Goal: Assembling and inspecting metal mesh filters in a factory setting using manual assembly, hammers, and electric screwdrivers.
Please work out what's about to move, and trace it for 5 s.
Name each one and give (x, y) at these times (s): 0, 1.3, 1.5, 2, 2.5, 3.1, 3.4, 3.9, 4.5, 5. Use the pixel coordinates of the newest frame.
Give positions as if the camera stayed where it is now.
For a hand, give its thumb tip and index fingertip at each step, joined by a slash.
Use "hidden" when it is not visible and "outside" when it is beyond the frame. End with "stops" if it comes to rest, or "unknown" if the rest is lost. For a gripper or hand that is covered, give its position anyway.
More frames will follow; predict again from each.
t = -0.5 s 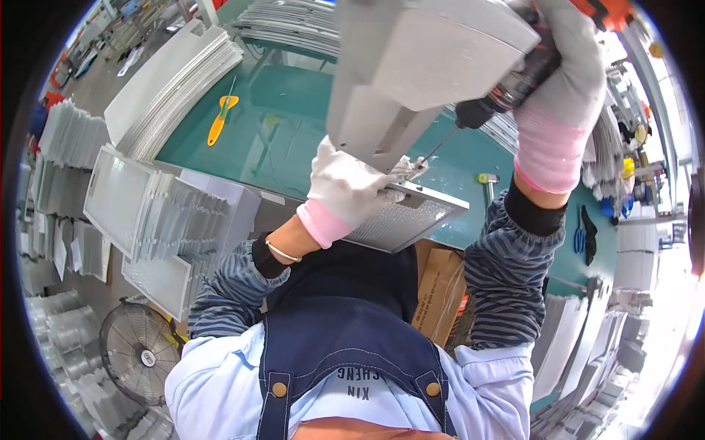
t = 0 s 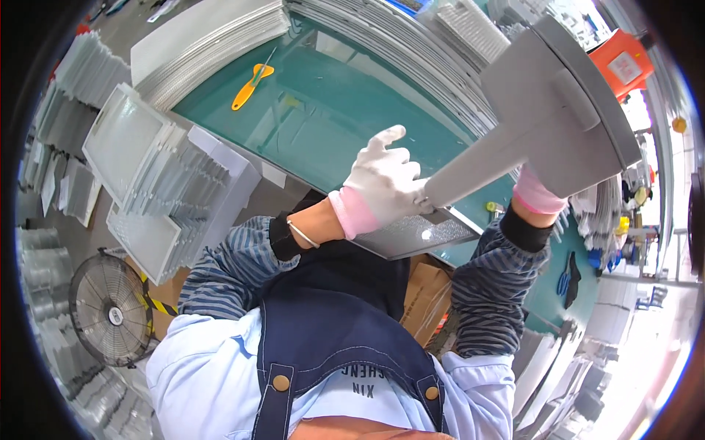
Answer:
metal mesh filter: (416, 233) (417, 235) (426, 233) (421, 231) (427, 230) (419, 224) (413, 230) (412, 227) (407, 220) (407, 221)
power screwdriver with grey screw feeder: (556, 115) (489, 122) (510, 108) (514, 60) hidden hidden hidden (617, 122) stops
orange and black corded screwdriver: (442, 322) (442, 322) (442, 322) (442, 322) (442, 322) (429, 316) (483, 359) (582, 225) (548, 180) (546, 184)
left hand: (429, 196)/(422, 187) (428, 216)/(429, 197) (429, 210)/(442, 186) (427, 213)/(447, 194) (430, 181)/(427, 178) (411, 185)/(423, 180) (422, 200)/(430, 192) stops
right hand: (575, 108)/(562, 83) (559, 108)/(554, 84) (625, 79)/(609, 51) unknown

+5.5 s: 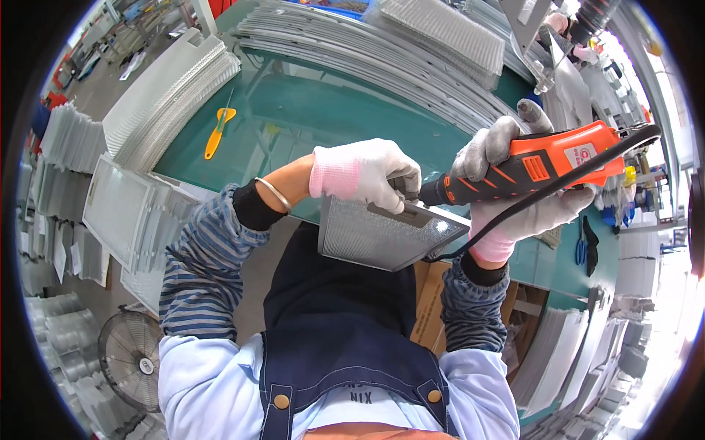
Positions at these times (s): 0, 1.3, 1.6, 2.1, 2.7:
orange and black corded screwdriver: (523, 168) (397, 82) (372, 83) (378, 85) (358, 85)
left hand: (397, 209)/(406, 200) (398, 195)/(403, 188) (397, 200)/(405, 191) (388, 203)/(398, 192) (379, 214)/(390, 191)
right hand: (600, 206)/(525, 99) (442, 29)/(389, 73) (432, 26)/(360, 79) (430, 29)/(364, 94) (412, 31)/(356, 93)

